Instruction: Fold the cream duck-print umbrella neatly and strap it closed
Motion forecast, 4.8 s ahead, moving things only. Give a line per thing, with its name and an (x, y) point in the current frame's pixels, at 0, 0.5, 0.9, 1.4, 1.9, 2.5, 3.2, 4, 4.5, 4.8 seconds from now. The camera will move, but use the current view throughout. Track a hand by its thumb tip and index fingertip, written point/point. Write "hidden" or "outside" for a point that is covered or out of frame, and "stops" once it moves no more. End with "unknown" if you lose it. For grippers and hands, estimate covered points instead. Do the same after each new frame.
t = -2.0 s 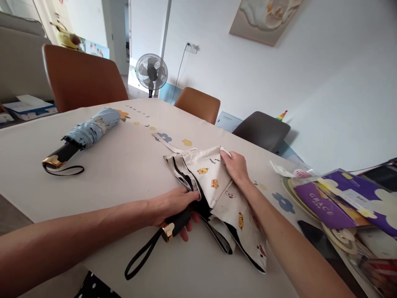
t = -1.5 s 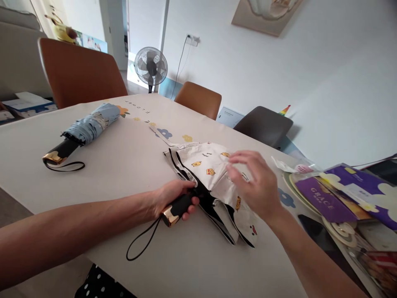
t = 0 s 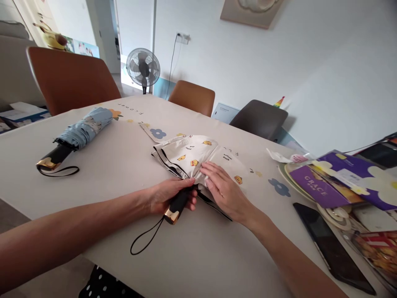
cream duck-print umbrella: (198, 166) (215, 164) (221, 162) (221, 163) (221, 163) (221, 166) (217, 166) (218, 167) (217, 169) (216, 170)
left hand: (195, 179)/(196, 190) (222, 177)/(218, 182) (219, 171)/(216, 179) (219, 170)/(219, 179) (220, 171)/(217, 180) (220, 176)/(222, 185) (229, 172)/(222, 187) (220, 172)/(221, 186) (224, 172)/(222, 185) (225, 173)/(219, 182)
right hand: (210, 179)/(200, 170) (236, 177)/(227, 168) (245, 198)/(251, 183) (271, 187)/(266, 190) (276, 183)/(279, 190) (244, 117)/(246, 123) (205, 136)/(208, 139) (218, 147)/(216, 144) (212, 152)/(208, 150) (209, 154)/(206, 153)

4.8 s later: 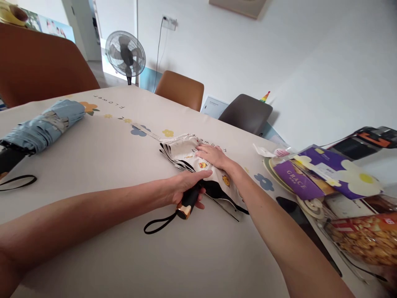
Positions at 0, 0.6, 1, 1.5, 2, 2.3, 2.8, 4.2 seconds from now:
left hand: (211, 172)/(206, 182) (209, 174)/(202, 182) (209, 174)/(203, 184) (208, 174)/(202, 183) (207, 173)/(202, 183) (208, 169)/(203, 182) (205, 175)/(208, 187) (198, 166)/(205, 177)

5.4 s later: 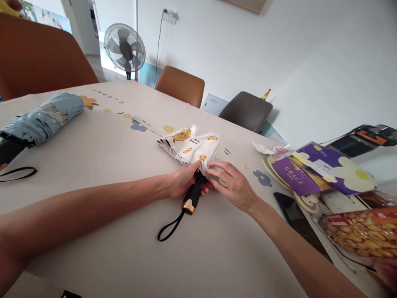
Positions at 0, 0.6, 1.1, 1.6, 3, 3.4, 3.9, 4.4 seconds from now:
cream duck-print umbrella: (202, 161) (204, 162) (205, 162) (206, 160) (206, 161) (209, 161) (215, 175) (221, 181)
left hand: (201, 162)/(210, 177) (203, 162)/(211, 177) (213, 164)/(212, 181) (207, 168)/(208, 181) (206, 167)/(207, 177) (207, 170)/(209, 181) (217, 198)/(221, 213) (218, 202)/(217, 210)
right hand: (213, 178)/(205, 173) (214, 172)/(209, 168) (216, 180)/(211, 168) (221, 181)/(225, 166) (243, 169)/(243, 165) (259, 162)/(261, 157) (248, 147)/(248, 145) (276, 149)/(276, 151)

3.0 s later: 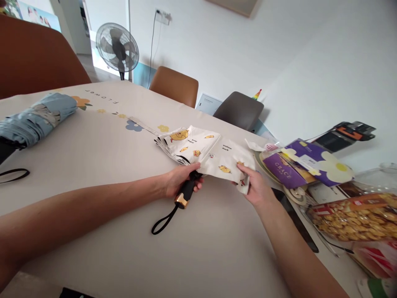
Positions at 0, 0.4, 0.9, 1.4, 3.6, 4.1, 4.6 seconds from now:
cream duck-print umbrella: (201, 158) (203, 159) (209, 171) (215, 176) (202, 167) stops
left hand: (201, 164)/(202, 174) (202, 167)/(204, 177) (211, 192)/(215, 207) (212, 196)/(212, 204) (203, 169)/(199, 176) (206, 169)/(206, 179) (212, 172)/(216, 181)
right hand: (236, 165)/(236, 161) (249, 158)/(251, 153) (239, 144)/(239, 142) (263, 144)/(263, 146) unknown

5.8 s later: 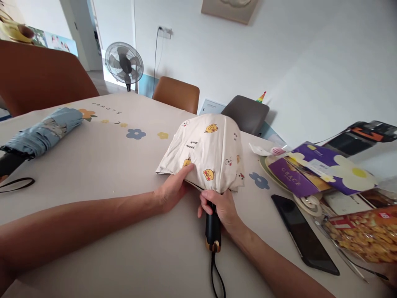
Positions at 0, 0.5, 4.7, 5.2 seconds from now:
cream duck-print umbrella: (209, 163) (217, 164) (216, 164) (216, 167)
right hand: (202, 191)/(206, 204) (214, 181)/(209, 190) (204, 188)/(211, 201) (197, 206)/(209, 220)

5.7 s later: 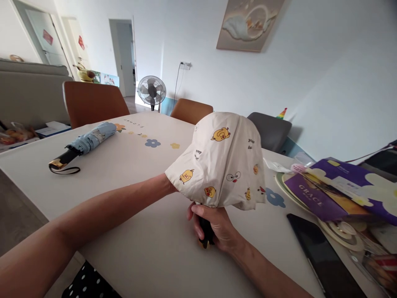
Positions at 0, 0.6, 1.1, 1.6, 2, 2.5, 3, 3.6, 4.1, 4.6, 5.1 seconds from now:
cream duck-print umbrella: (218, 170) (215, 173) (219, 173) (222, 172) (222, 171) (216, 169) (219, 169) (249, 179) (233, 179) (237, 183) (227, 172)
left hand: (199, 151)/(207, 159) (190, 149)/(191, 156) (187, 159)/(184, 163) (180, 158)/(181, 149) (214, 168)/(215, 161) (219, 167)/(216, 163) (213, 152)/(216, 154) (187, 163)/(188, 153) (210, 166)/(210, 165) (254, 171)/(254, 174) (198, 153)/(197, 154)
right hand: (193, 204)/(192, 216) (206, 185)/(209, 195) (213, 182)/(216, 192) (213, 185)/(219, 201) (209, 187)/(213, 199) (196, 197)/(203, 207) (194, 201)/(197, 211) (215, 184)/(219, 191) (213, 183)/(215, 190) (214, 187)/(214, 191) (221, 176)/(217, 190)

